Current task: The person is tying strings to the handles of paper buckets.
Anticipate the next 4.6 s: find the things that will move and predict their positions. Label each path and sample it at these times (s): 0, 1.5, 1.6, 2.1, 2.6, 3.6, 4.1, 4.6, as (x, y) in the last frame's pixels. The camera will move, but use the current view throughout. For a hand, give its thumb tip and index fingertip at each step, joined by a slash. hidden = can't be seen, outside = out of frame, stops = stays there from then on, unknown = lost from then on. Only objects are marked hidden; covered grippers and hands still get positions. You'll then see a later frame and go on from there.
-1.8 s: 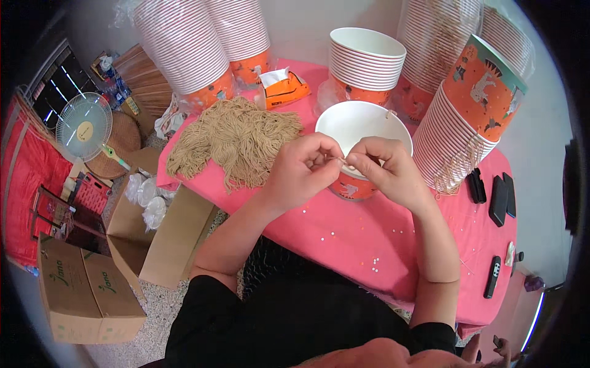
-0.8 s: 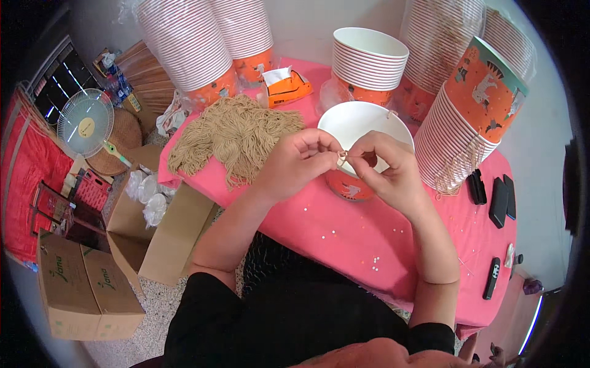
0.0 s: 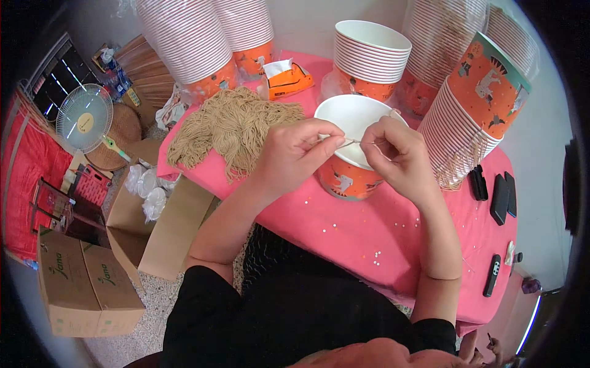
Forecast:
orange printed paper bucket: (360, 144) (360, 144) (360, 144) (360, 144) (378, 183) (365, 97) (402, 54) hidden
tan twine string: (352, 142) (379, 140) (392, 133) (406, 115) (404, 116) (364, 64) hidden hidden
left hand: (338, 141)/(337, 138) (340, 162)/(337, 159) (331, 162)/(327, 160) (310, 150)/(312, 139) (334, 217)/(334, 197) (321, 127)/(327, 120) (361, 117)/(369, 127) (337, 139)/(338, 134)
right hand: (366, 148)/(369, 143) (395, 154)/(395, 133) (417, 136)/(419, 122) (434, 112)/(435, 106) (428, 110)/(427, 104) (438, 123)/(431, 96) (487, 61)/(474, 57) unknown

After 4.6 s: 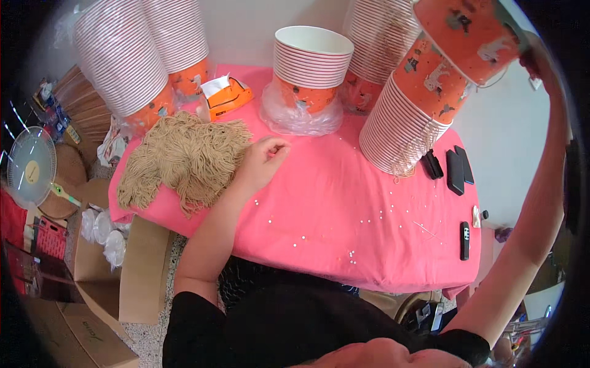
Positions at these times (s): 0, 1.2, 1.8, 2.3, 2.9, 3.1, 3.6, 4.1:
orange printed paper bucket: (313, 41) (313, 41) (299, 39) (298, 37) (310, 31) (310, 113) (322, 150) (332, 142)
left hand: (286, 151)/(286, 146) (296, 166)/(294, 162) (302, 172)/(300, 170) (304, 174)/(302, 171) (300, 169)/(299, 166) (275, 154)/(273, 151) (232, 154)/(231, 152) (297, 187)/(300, 187)

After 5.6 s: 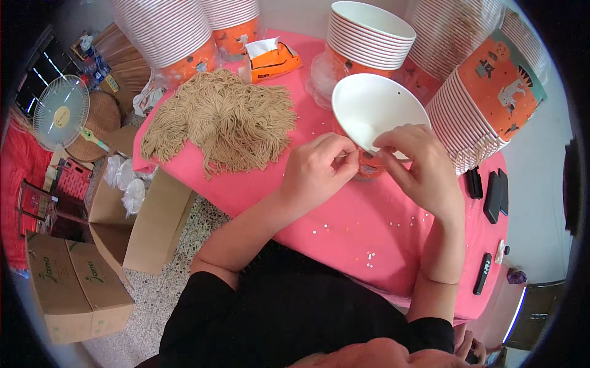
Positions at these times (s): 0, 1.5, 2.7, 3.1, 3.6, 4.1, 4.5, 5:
orange printed paper bucket: (378, 122) (387, 132) stops
tan twine string: (360, 151) (331, 137) (389, 135) (381, 136) (387, 131) (376, 121) (377, 129) (370, 139)
left hand: (351, 156)/(347, 154) (305, 154)/(320, 144) (323, 104)/(333, 87) (365, 114)/(368, 109) (373, 124)/(374, 126) (364, 121)/(367, 124) (358, 121)/(360, 118) (356, 134)/(363, 135)
right hand: (385, 157)/(386, 145) (507, 180)/(510, 179) (414, 134)/(419, 136) (409, 141)/(415, 142) (404, 108)/(409, 106) (396, 128)/(401, 122) (399, 133)/(404, 127) (382, 136)/(387, 129)

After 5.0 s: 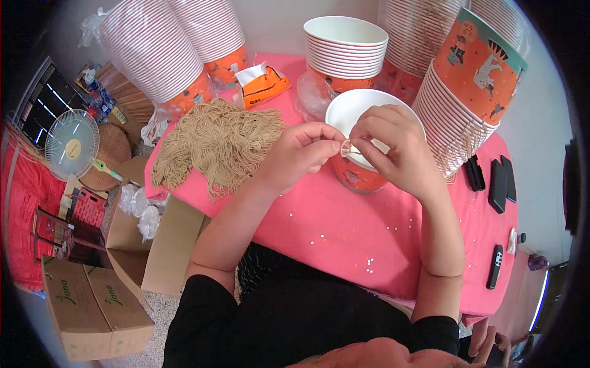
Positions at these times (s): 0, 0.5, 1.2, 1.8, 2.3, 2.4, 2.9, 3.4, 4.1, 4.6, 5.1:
tan twine string: (348, 149) (344, 144) (348, 145) (343, 142) (347, 139) (348, 138) (348, 144) (351, 133) (359, 134) (368, 155) (376, 137)
left hand: (335, 147)/(342, 146) (336, 149)/(339, 140) (336, 146)/(338, 142) (329, 140)/(337, 138) (338, 143)/(344, 133) (336, 143)/(339, 131) (340, 147)/(341, 145) (337, 133)/(334, 123) (342, 143)/(339, 136) (345, 140)/(350, 132) (343, 158)/(342, 154)
right hand: (358, 144)/(362, 137) (353, 148)/(358, 146) (348, 148)/(354, 142) (355, 148)/(357, 142) (356, 143)/(359, 138) (357, 142)/(360, 138) (360, 144)/(362, 138) (361, 140)/(364, 135) (372, 129)/(380, 122) (378, 135)/(379, 119) (401, 127)/(391, 150)

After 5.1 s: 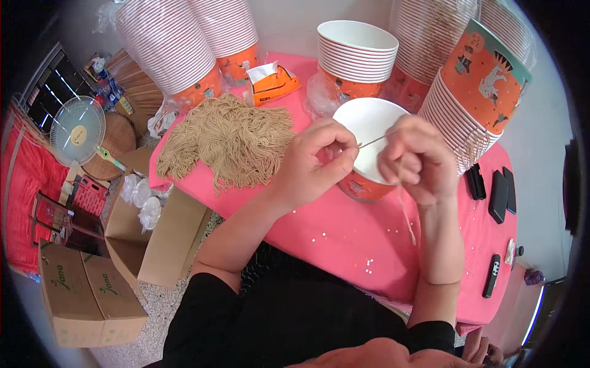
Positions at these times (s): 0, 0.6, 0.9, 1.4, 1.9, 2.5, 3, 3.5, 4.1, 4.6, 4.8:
orange printed paper bucket: (372, 147) (372, 147) (380, 143) (354, 164) (353, 164) (353, 164) (353, 164) (348, 164) (365, 139) stops
tan twine string: (383, 138) (414, 133) (408, 128) (388, 128) (392, 129) (350, 163) (352, 170) (368, 140) (371, 131) stops
left hand: (350, 157)/(349, 153) (335, 162)/(341, 152) (380, 205)/(394, 174) (331, 124)/(330, 112) (347, 160)/(351, 162) (328, 171)/(327, 166) (333, 185)/(331, 170) (314, 202)/(321, 184) (319, 199)/(332, 189) stops
right hand: (407, 129)/(396, 151) (454, 118)/(437, 129) (453, 119)/(433, 123) (427, 116)/(407, 124) (451, 105)/(430, 109) (392, 161)/(381, 135) (364, 170)/(360, 163) (366, 171)/(363, 166) (362, 190)/(363, 187) stops

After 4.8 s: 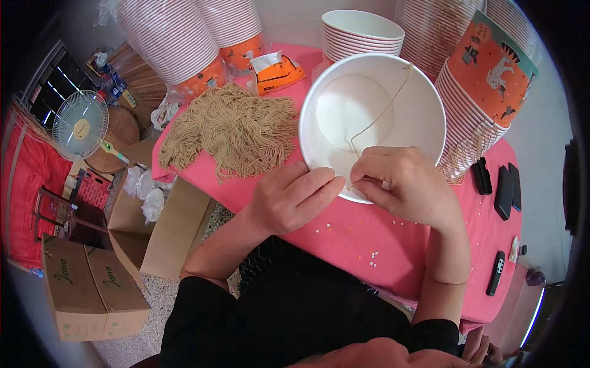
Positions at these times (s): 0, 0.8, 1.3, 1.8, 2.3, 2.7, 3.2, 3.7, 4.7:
tan twine string: (376, 120) (376, 117) (380, 120) (339, 148) (349, 143) (349, 140) (355, 150) (359, 130) (357, 127)
left hand: (324, 191)/(337, 179) (334, 165)/(338, 146) (336, 161)/(334, 154) (276, 116)/(281, 116) (339, 140)/(336, 109) (335, 141)/(336, 138) (338, 134)/(336, 133) (352, 140)/(352, 135) (333, 128)/(336, 129)
right hand: (366, 182)/(366, 179) (357, 178)/(353, 169) (352, 164)/(351, 154) (383, 135)/(376, 124) (354, 144)/(353, 134) (359, 136)/(362, 137) (376, 150)/(366, 141) (371, 122)/(369, 111) (387, 133)/(388, 126)

